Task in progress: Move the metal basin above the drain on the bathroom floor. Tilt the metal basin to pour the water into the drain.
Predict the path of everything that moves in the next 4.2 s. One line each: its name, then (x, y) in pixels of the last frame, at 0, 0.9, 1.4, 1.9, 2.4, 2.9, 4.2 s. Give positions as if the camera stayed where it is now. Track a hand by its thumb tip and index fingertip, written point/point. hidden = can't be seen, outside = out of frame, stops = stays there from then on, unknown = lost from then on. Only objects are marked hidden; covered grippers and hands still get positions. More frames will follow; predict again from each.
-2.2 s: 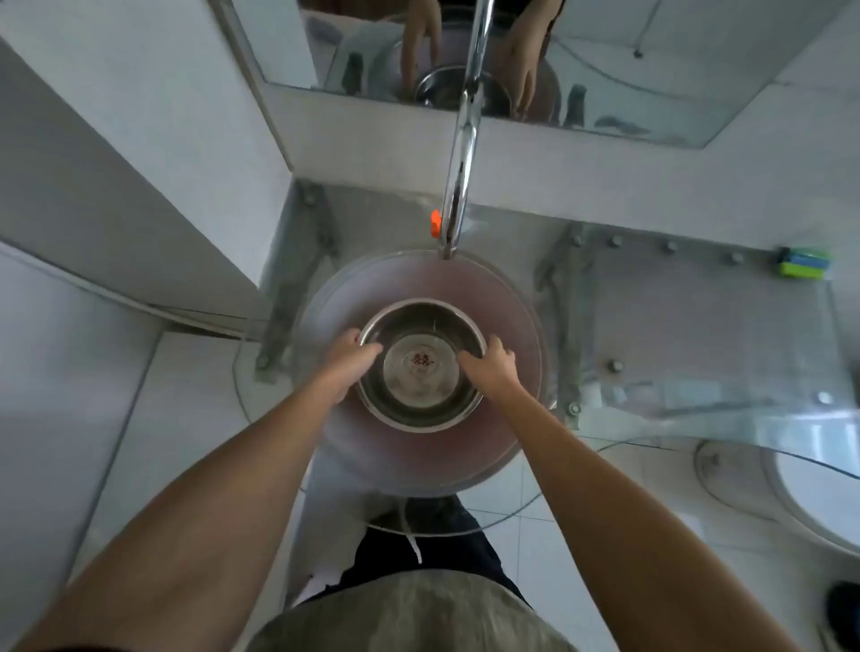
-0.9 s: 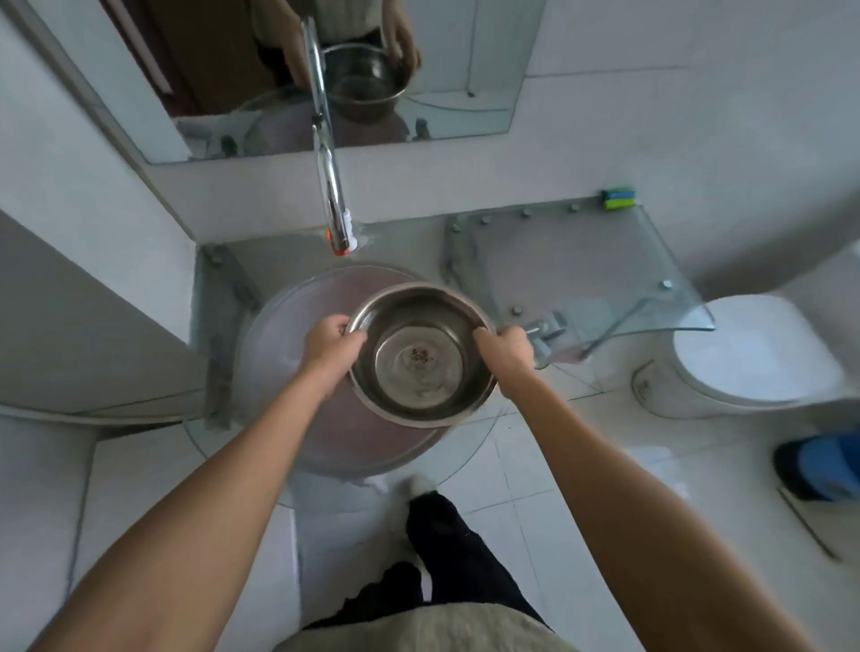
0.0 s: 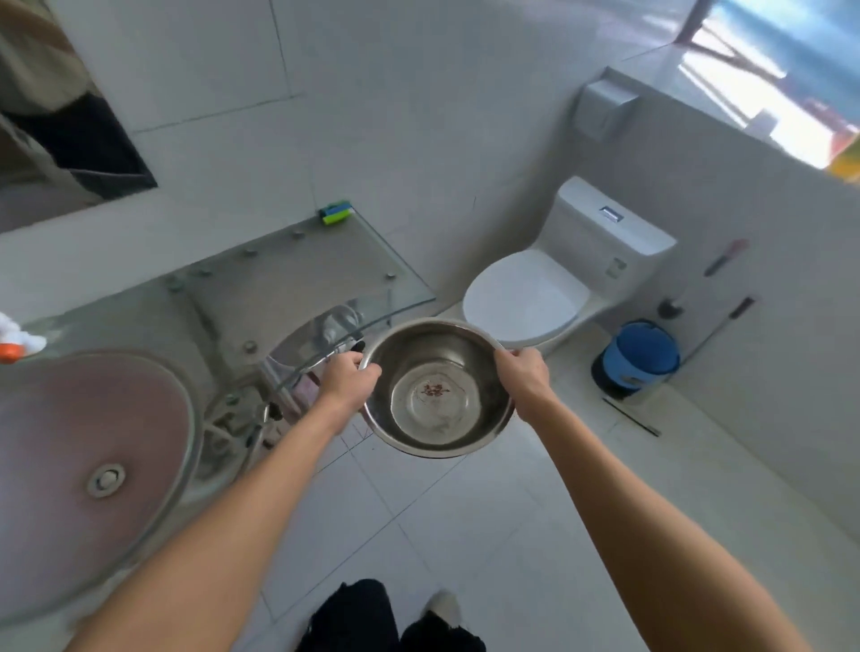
stainless steel basin: (437, 387) (522, 296) (497, 317) (456, 374) (434, 394) (416, 393) (414, 392)
left hand: (372, 372)/(371, 379) (482, 292)/(484, 294) (468, 325)/(467, 323) (434, 385)/(433, 381) (415, 409)/(415, 406) (394, 405)/(396, 403) (390, 408)/(392, 406)
right hand: (502, 356)/(499, 369) (565, 272)/(558, 287) (515, 288)/(517, 299) (467, 345)/(467, 353) (438, 368)/(441, 373) (427, 371)/(428, 374) (424, 368)/(428, 370)

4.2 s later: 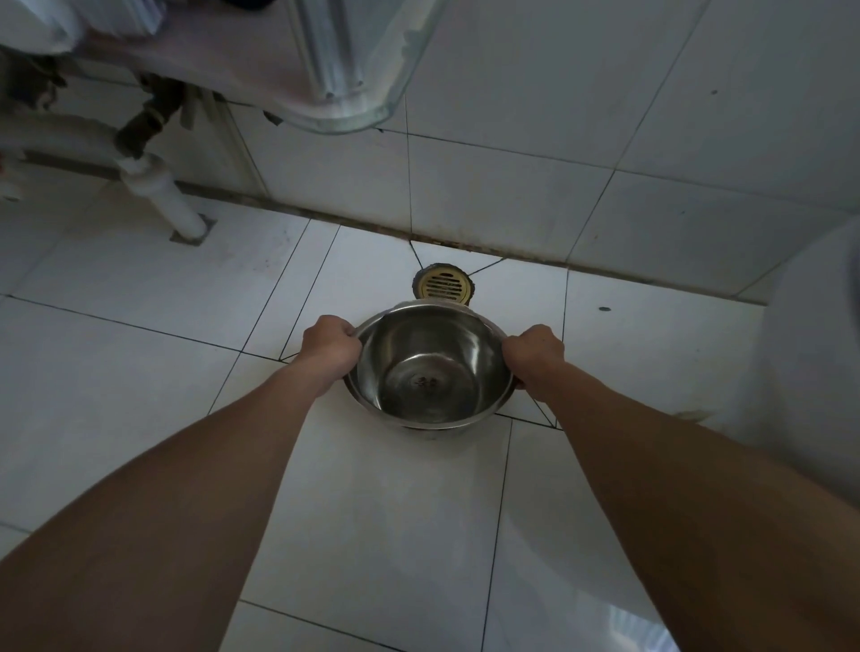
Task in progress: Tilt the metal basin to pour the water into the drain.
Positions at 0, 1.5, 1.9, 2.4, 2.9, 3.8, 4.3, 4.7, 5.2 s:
left hand: (344, 345)/(360, 347) (335, 338)/(347, 334) (333, 338)/(344, 330) (332, 336)/(349, 335) (330, 331)/(344, 333) (331, 326)/(339, 331) (328, 323)/(337, 330) (328, 320)/(351, 318) (338, 312)/(349, 314)
right hand: (509, 341)/(510, 352) (499, 346)/(500, 355) (498, 346)/(498, 354) (498, 346)/(496, 356) (496, 343)/(497, 354) (495, 346)/(496, 354) (496, 344)/(491, 352) (499, 339)/(500, 348) (504, 328)/(506, 338)

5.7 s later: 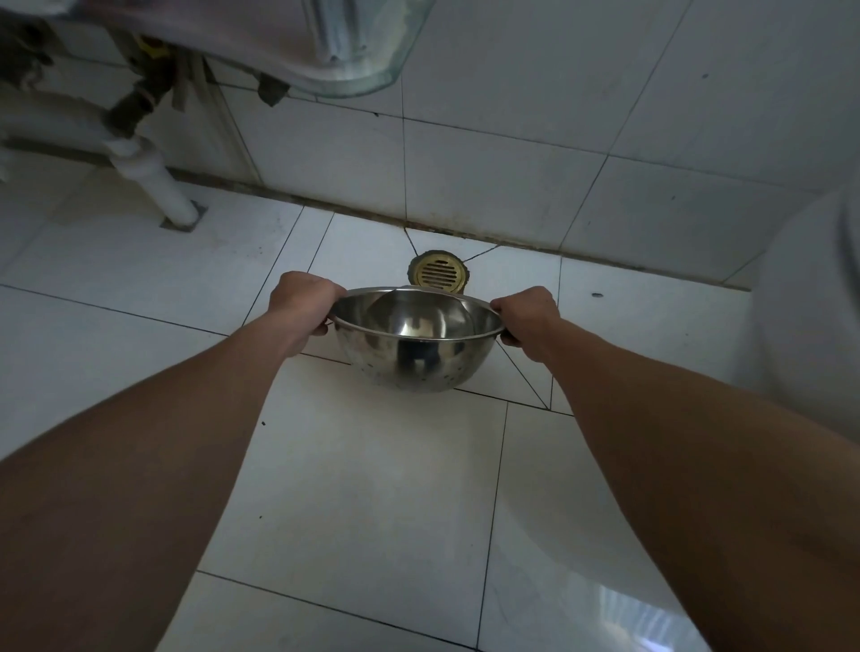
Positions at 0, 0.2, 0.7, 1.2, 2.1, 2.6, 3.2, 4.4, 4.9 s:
stainless steel basin: (417, 339) (415, 336) (413, 340) (419, 334) (442, 284) (445, 267) (435, 265) (433, 296) (435, 301)
left hand: (341, 298)/(343, 299) (330, 293)/(349, 292) (331, 302)/(346, 302) (327, 304)/(353, 296) (352, 267)/(363, 273) (361, 227)/(372, 225) (360, 223)/(377, 225) (349, 248)/(351, 263) (355, 296)/(361, 291)
right hand: (497, 309)/(496, 315) (497, 312)/(491, 315) (506, 318)/(490, 314) (520, 319)/(501, 304) (536, 283)/(515, 282) (544, 261)/(522, 280) (533, 254)/(516, 284) (521, 287)/(511, 299) (524, 292)/(519, 284)

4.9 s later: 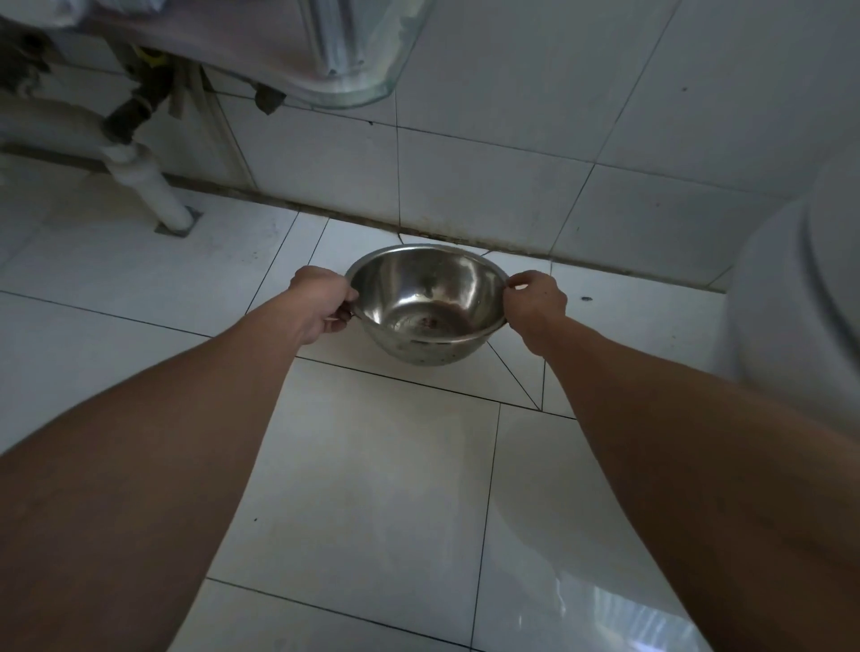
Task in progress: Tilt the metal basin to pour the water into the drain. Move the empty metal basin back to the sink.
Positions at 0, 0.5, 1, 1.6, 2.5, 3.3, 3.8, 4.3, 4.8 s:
stainless steel basin: (429, 304) (427, 299) (413, 336) hidden hidden hidden hidden hidden hidden
left hand: (350, 299)/(356, 295) (348, 313)/(357, 289) (326, 352)/(330, 317) unknown
right hand: (515, 295)/(510, 287) (504, 310)/(506, 304) (492, 334)/(506, 328) unknown

